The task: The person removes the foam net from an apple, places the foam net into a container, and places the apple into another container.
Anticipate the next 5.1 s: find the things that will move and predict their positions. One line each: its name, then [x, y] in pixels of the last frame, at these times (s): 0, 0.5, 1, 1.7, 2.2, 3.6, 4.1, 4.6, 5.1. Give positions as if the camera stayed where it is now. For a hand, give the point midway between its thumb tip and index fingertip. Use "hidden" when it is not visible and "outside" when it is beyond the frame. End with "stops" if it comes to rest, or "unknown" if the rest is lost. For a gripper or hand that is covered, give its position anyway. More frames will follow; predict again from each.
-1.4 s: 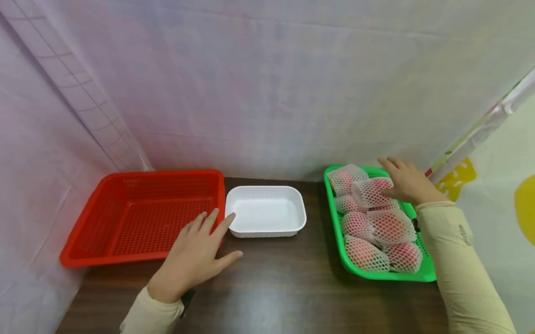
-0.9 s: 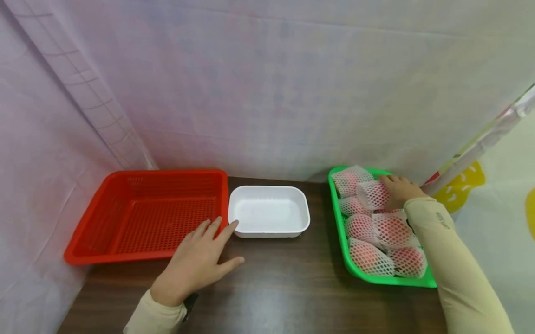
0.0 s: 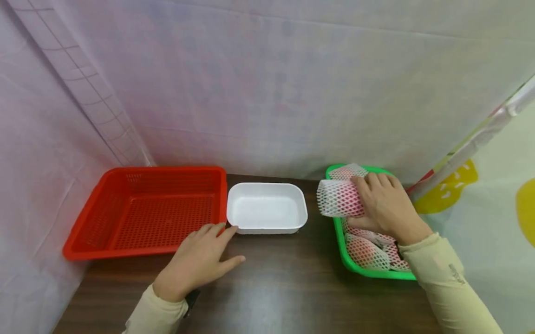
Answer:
red apple: [349, 199] [294, 267] [276, 285] [264, 295] [251, 292] [231, 293] [235, 291] [162, 200] [144, 198]
white foam net: [339, 199] [284, 267] [269, 285] [261, 294] [258, 293] [275, 214] stops
left hand: [239, 242] [242, 258] [254, 283] [257, 298] [245, 287] [231, 288] [233, 283] [168, 201] [143, 197]
right hand: [349, 197] [295, 264] [275, 283] [263, 296] [276, 297] [294, 207] [309, 251] [308, 259] [306, 265]

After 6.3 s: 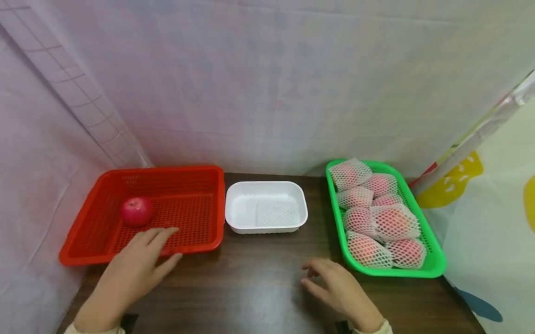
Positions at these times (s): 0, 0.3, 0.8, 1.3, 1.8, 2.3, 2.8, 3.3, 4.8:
light red apple: [395, 222] [395, 222] [390, 222] [386, 222] [390, 214] [352, 229] [276, 292] [270, 290] [214, 286]
white foam net: [395, 222] [395, 222] [395, 222] [381, 222] [386, 215] [344, 230] [268, 294] [263, 291] [266, 261]
left hand: [180, 243] [207, 274] [219, 277] [227, 281] [228, 282] [228, 283] [233, 297] [245, 291] [215, 282]
right hand: [300, 273] [298, 278] [356, 220] [379, 218] [381, 215] [343, 229] [273, 288] [266, 288] [282, 254]

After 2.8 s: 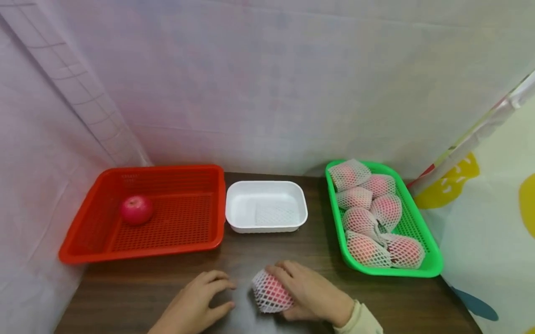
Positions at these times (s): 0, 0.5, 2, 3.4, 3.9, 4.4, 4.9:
light red apple: [278, 290] [272, 288] [215, 284] [222, 291] [171, 197] [170, 204] [169, 198]
white foam net: [272, 291] [266, 288] [269, 259] [246, 212] stops
left hand: [235, 295] [247, 289] [216, 281] [219, 284] [175, 202] [170, 201] [200, 245]
right hand: [274, 287] [267, 286] [283, 253] [280, 248] [280, 257] [286, 264] [283, 269]

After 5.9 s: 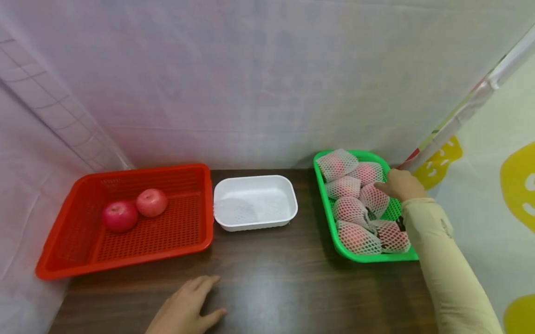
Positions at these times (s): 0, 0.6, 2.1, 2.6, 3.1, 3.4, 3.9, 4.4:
streaked pink-red apple: [374, 198] [369, 194] [271, 282] [253, 297] [233, 288] [230, 293] stops
white foam net: [374, 199] [367, 192] [268, 285] [255, 297] [260, 283] [267, 214] [267, 197] [262, 196]
left hand: [222, 295] [230, 300] [239, 289] [254, 291] [236, 284] [231, 289] [228, 294] [229, 292]
right hand: [376, 186] [362, 195] [270, 286] [257, 289] [277, 271] [281, 210] [268, 184] [279, 185]

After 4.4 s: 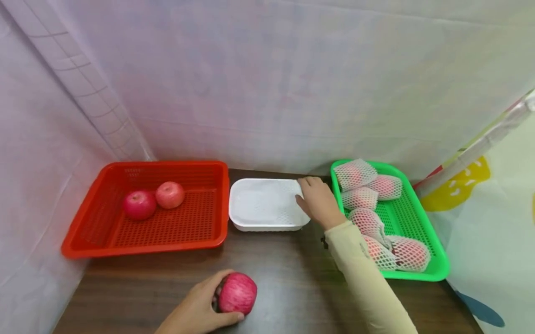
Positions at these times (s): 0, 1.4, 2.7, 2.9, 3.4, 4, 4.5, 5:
streaked pink-red apple: [237, 294] [200, 194] stops
red apple: [412, 255] [412, 255] [412, 255] [412, 255] [407, 252] [412, 236] [340, 258] [285, 289]
white foam net: [410, 254] [410, 254] [410, 254] [410, 254] [402, 250] [402, 236] [330, 260] [277, 295]
left hand: [237, 291] [198, 194] [246, 296] [249, 296] [247, 297] [248, 295] [248, 296] [252, 310]
right hand: [294, 189] [296, 289] [373, 243] [399, 232] [394, 249] [393, 230] [326, 251] [277, 283]

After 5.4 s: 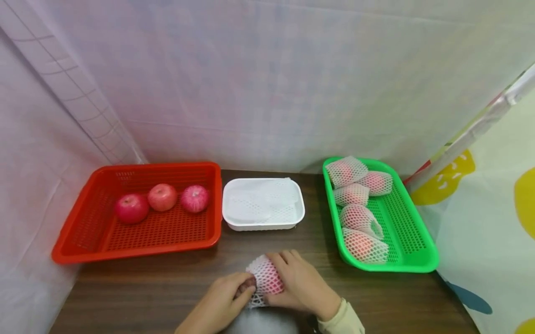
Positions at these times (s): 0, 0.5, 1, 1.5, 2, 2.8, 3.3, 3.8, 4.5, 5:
red apple: [271, 276] [261, 283] [242, 285] [226, 290] [229, 294] [218, 275] [190, 220] [196, 225] [190, 228] [190, 228]
white foam net: [263, 278] [256, 280] [253, 287] [278, 205] [271, 200] [279, 206] stops
left hand: [254, 288] [253, 288] [240, 279] [226, 284] [228, 287] [218, 267] [191, 221] [195, 224] [216, 272] [221, 286]
right hand: [264, 274] [252, 283] [270, 281] [292, 203] [275, 213] [295, 245] [290, 259] [291, 265] [293, 264] [342, 184]

